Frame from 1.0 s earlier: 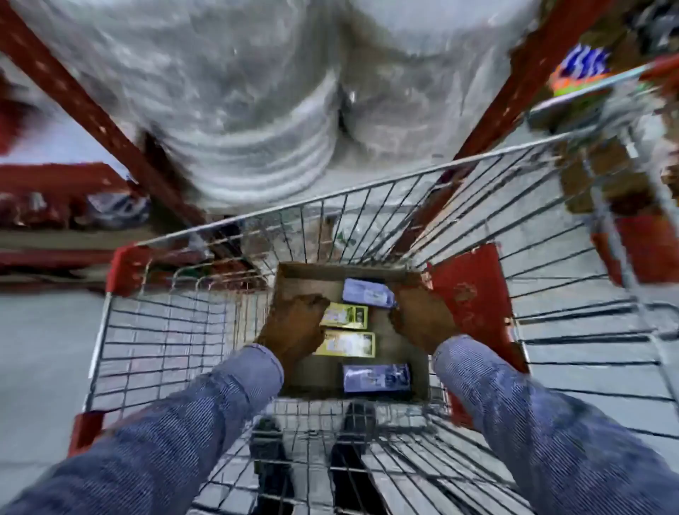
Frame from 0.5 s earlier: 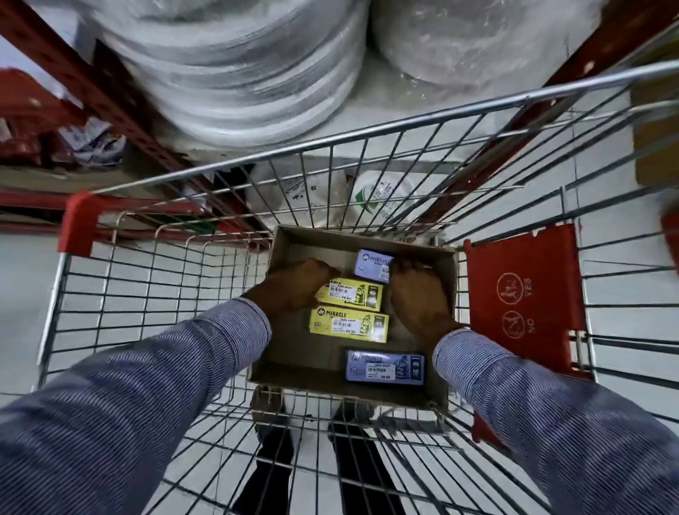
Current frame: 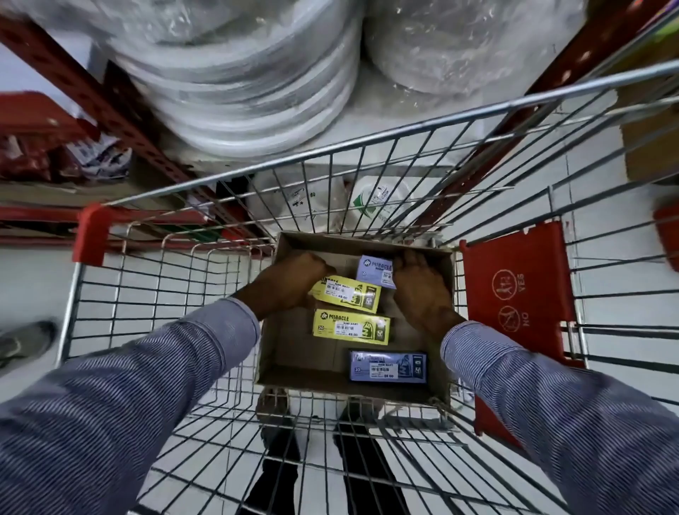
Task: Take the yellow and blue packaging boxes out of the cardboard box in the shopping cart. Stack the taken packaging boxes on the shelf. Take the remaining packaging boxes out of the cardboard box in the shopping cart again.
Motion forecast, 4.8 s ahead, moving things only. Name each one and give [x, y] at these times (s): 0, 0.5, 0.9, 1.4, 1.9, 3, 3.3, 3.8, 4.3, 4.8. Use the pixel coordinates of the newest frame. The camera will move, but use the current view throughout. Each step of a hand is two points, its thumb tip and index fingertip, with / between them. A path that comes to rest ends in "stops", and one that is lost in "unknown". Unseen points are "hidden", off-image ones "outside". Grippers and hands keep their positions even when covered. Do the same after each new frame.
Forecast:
yellow packaging box: [345, 293] [231, 268] hidden hidden hidden hidden hidden hidden hidden hidden
blue packaging box: [380, 273] [374, 206] hidden hidden hidden hidden hidden hidden hidden hidden
yellow packaging box: [351, 327] [351, 327] [351, 327] [351, 327] [351, 327] [351, 327] [351, 327] [351, 327] [351, 327] [347, 311]
blue packaging box: [388, 367] [388, 367] [388, 367] [388, 367] [388, 367] [388, 367] [388, 367] [388, 367] [388, 367] [375, 354]
left hand: [321, 302]/[335, 276] [153, 311]/[199, 228] unknown
right hand: [408, 288]/[401, 259] [394, 261]/[413, 196] unknown

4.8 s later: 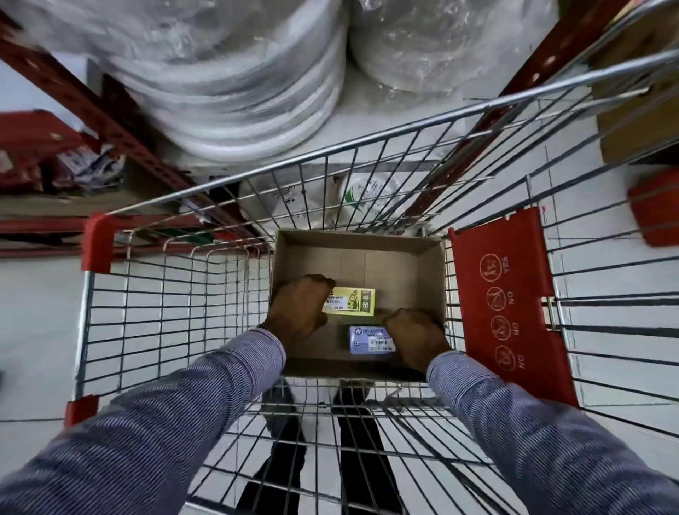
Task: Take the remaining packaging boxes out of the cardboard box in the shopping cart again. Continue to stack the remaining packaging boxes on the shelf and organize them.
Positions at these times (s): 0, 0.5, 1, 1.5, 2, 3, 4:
yellow packaging box: [346, 302] [238, 178] hidden hidden hidden hidden hidden
blue packaging box: [375, 340] [385, 287] hidden hidden hidden hidden hidden
left hand: [326, 316]/[333, 284] [231, 229]/[232, 129] unknown
right hand: [388, 350]/[385, 324] [409, 325]/[422, 265] unknown

